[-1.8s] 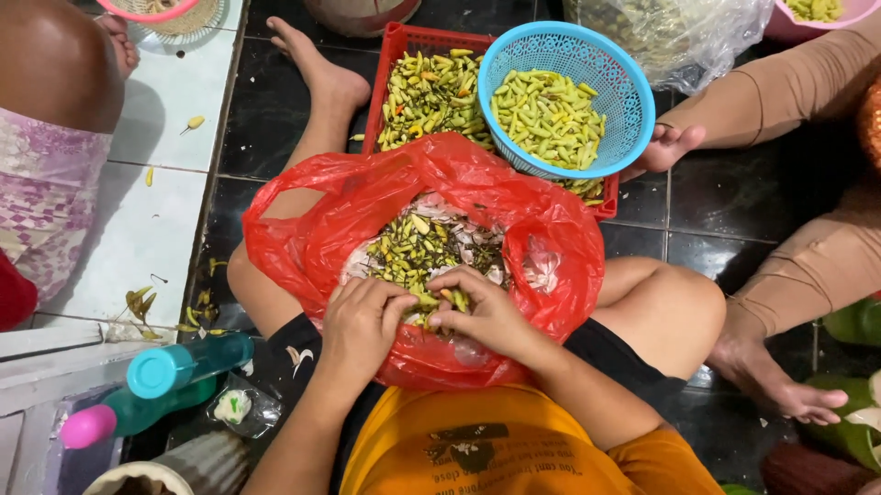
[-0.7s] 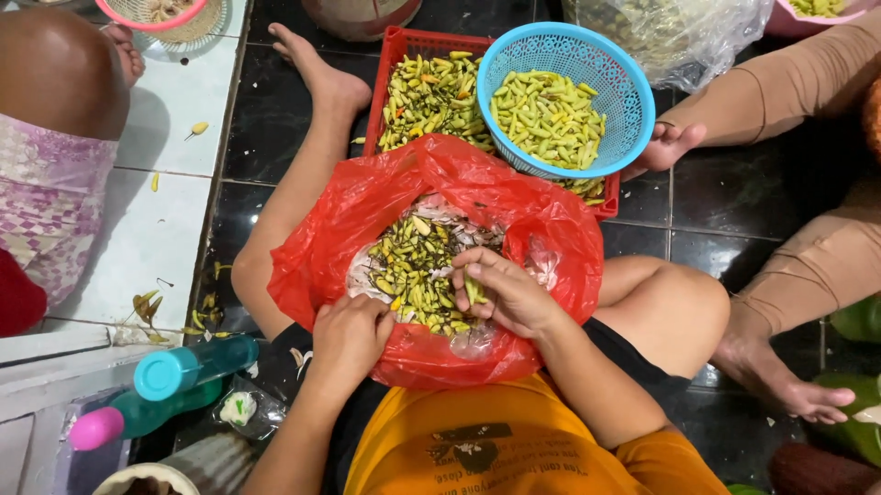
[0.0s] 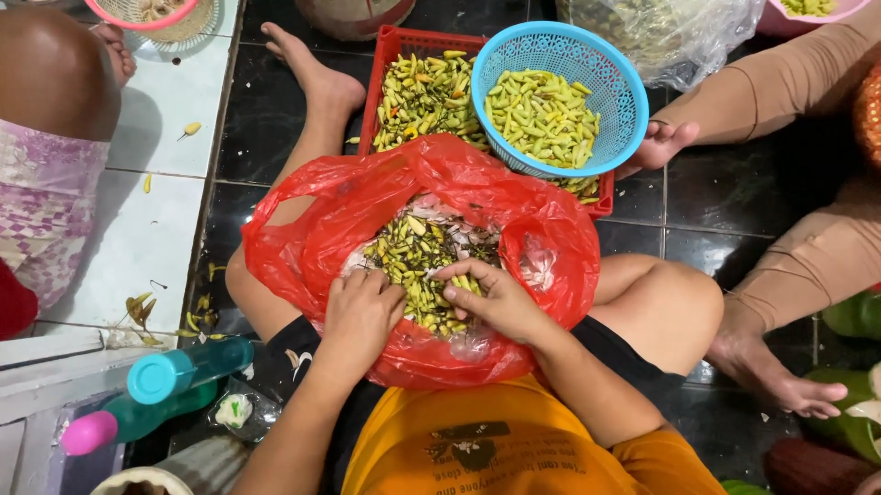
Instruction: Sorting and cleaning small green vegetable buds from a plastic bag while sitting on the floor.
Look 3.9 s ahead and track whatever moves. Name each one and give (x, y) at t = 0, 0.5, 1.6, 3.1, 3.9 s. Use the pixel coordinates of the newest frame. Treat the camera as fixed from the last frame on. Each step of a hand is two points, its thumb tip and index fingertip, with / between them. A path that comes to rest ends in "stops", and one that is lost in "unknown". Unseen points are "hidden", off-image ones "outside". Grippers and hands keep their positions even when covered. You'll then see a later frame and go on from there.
handful of green and orange chilies: (465, 285) (466, 287) (518, 272) (522, 265) (505, 274)
left hand: (406, 300)/(400, 298) (446, 315)/(442, 298) (458, 287)/(460, 280) (473, 297)/(465, 295) (475, 283)/(475, 294)
right hand: (449, 294)/(441, 275) (445, 295)/(445, 283) (518, 247)/(513, 244) (529, 239)/(518, 240) (494, 277)/(487, 268)

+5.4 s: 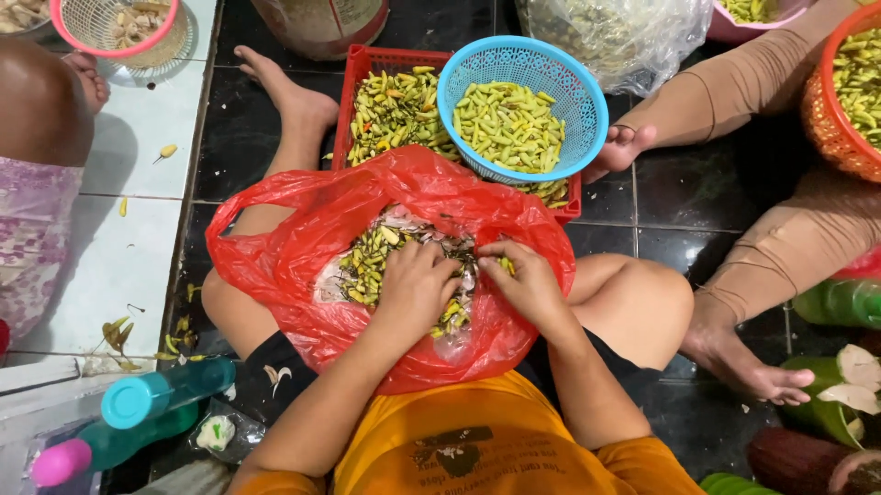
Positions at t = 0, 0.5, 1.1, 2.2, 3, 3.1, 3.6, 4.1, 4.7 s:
handful of green and orange chilies: (505, 265) (502, 271) (479, 282) (486, 290) (491, 270) (480, 276) (499, 274) (490, 266) (470, 290)
left hand: (461, 280)/(454, 268) (462, 277)/(451, 271) (454, 278)/(447, 291) (435, 317)/(423, 307) (428, 284)/(428, 283) (432, 286)/(434, 286) (429, 285)/(440, 275) (433, 275)/(429, 274) (441, 288)/(441, 287)
right hand: (480, 267)/(478, 252) (479, 274)/(472, 259) (467, 286)/(461, 280) (479, 266)/(481, 266) (467, 274)/(466, 252) (458, 284)/(455, 262) (498, 255)/(490, 246) (470, 263)/(463, 251) (461, 276)/(456, 277)

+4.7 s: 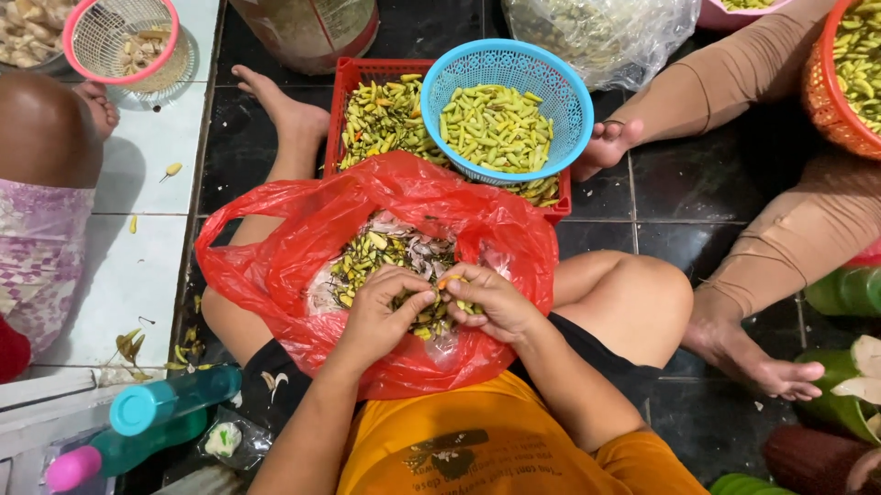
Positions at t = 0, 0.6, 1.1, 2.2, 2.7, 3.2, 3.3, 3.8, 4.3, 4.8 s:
handful of green and orange chilies: (463, 296) (486, 284) (461, 285) (487, 275) (464, 291) (466, 283) (467, 285) (472, 298) (482, 290) (481, 289)
left hand: (432, 294)/(432, 293) (437, 301)/(426, 291) (430, 284)/(426, 286) (430, 297)/(438, 275) (432, 292)/(418, 268) (442, 303)/(442, 305) (441, 301)/(445, 303) (440, 310)/(447, 310) (455, 338)/(448, 326) (469, 346)/(464, 337)
right hand: (453, 282)/(449, 282) (476, 259)/(476, 258) (445, 300)/(446, 278) (471, 273)/(464, 261) (443, 297)/(438, 282) (450, 287)/(446, 275) (448, 291)/(446, 279) (460, 282)/(456, 287) (477, 267)/(470, 267) (469, 269)/(469, 269)

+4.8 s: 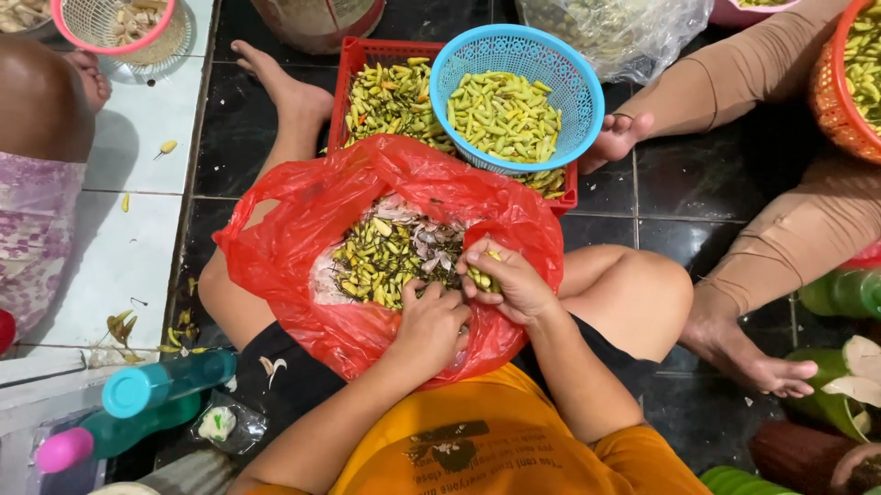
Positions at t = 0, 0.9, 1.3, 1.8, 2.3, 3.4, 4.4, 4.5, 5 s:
left hand: (468, 333)/(463, 324) (439, 297)/(446, 287) (457, 300)/(459, 291) (424, 283)/(421, 278) (399, 279)/(390, 278) (445, 337)/(430, 344) (440, 292)/(436, 276) (446, 293)/(444, 292) (430, 308)/(435, 280)
right hand: (472, 255)/(471, 255) (466, 291)/(462, 280) (464, 292)/(468, 282) (470, 286)/(471, 280) (511, 94)/(515, 74) (468, 305)/(469, 297) (461, 283)/(453, 280) (456, 283)/(448, 282) (472, 291)/(464, 282)

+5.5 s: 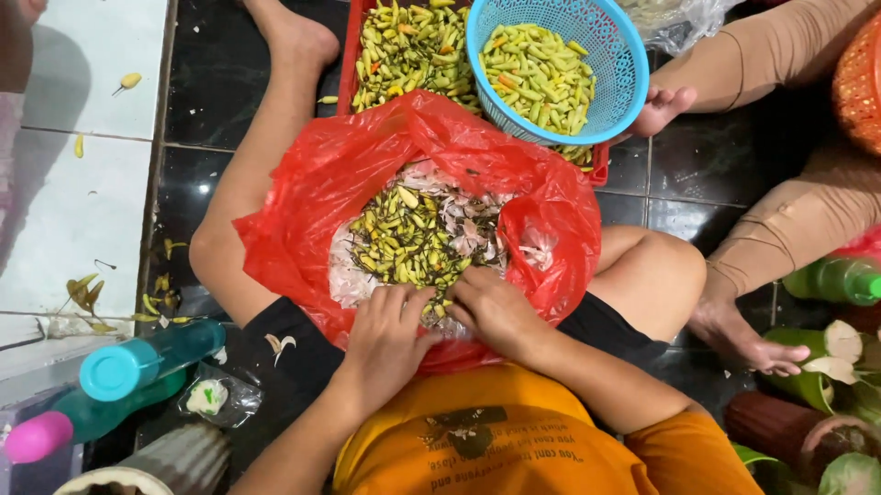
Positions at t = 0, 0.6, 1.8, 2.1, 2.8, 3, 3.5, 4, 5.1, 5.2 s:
small handful of green chilies: (470, 279) (451, 293) (466, 288) (472, 288) (483, 287) (480, 277) (448, 289) (437, 349) (453, 294) (455, 288)
left hand: (439, 337)/(434, 287) (440, 288)/(442, 296) (445, 292)/(448, 290) (429, 301)/(433, 308) (425, 300)/(420, 282) (428, 290)/(422, 280) (421, 281)/(422, 288) (370, 319)/(362, 305) (427, 281)/(422, 282) (419, 272)/(416, 273)
right hand: (447, 307)/(458, 301) (459, 292)/(447, 284) (454, 304)/(455, 291) (462, 298)/(463, 293) (494, 294)/(473, 270) (464, 290)/(463, 273) (443, 297)/(440, 284) (440, 362)/(432, 354) (435, 316)/(439, 297) (439, 309)/(443, 291)

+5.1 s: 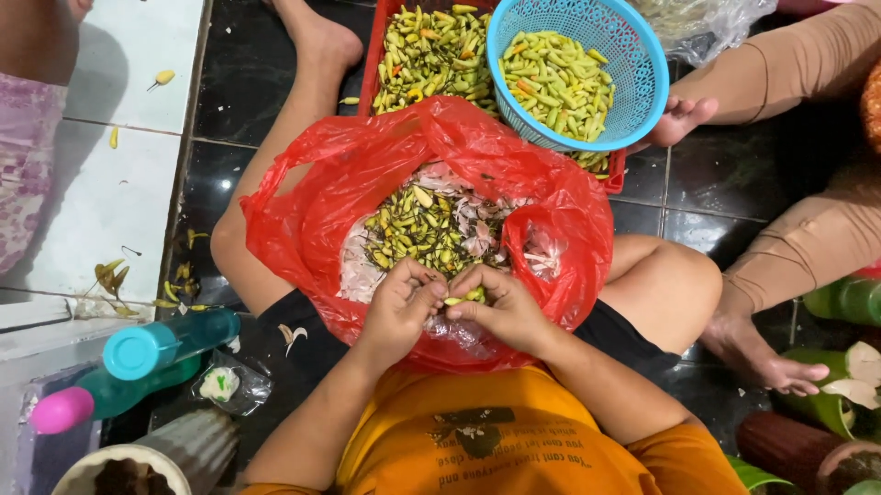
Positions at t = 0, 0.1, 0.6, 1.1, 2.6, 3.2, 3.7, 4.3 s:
small handful of green chilies: (467, 297) (469, 291) (491, 285) (469, 274) (485, 276) (471, 285) (506, 261) hidden
left hand: (441, 283)/(436, 284) (433, 274)/(430, 275) (436, 292)/(426, 282) (447, 287)/(441, 284) (452, 271)/(460, 269) (450, 277)/(454, 289) (417, 261)/(421, 254) (459, 283)/(451, 282)
right hand: (447, 318)/(452, 300) (452, 312)/(456, 294) (487, 266)/(478, 258) (454, 279)/(448, 266) (471, 286)/(465, 277) (472, 287)/(459, 283) (493, 259)/(489, 262) (469, 289)/(464, 279)

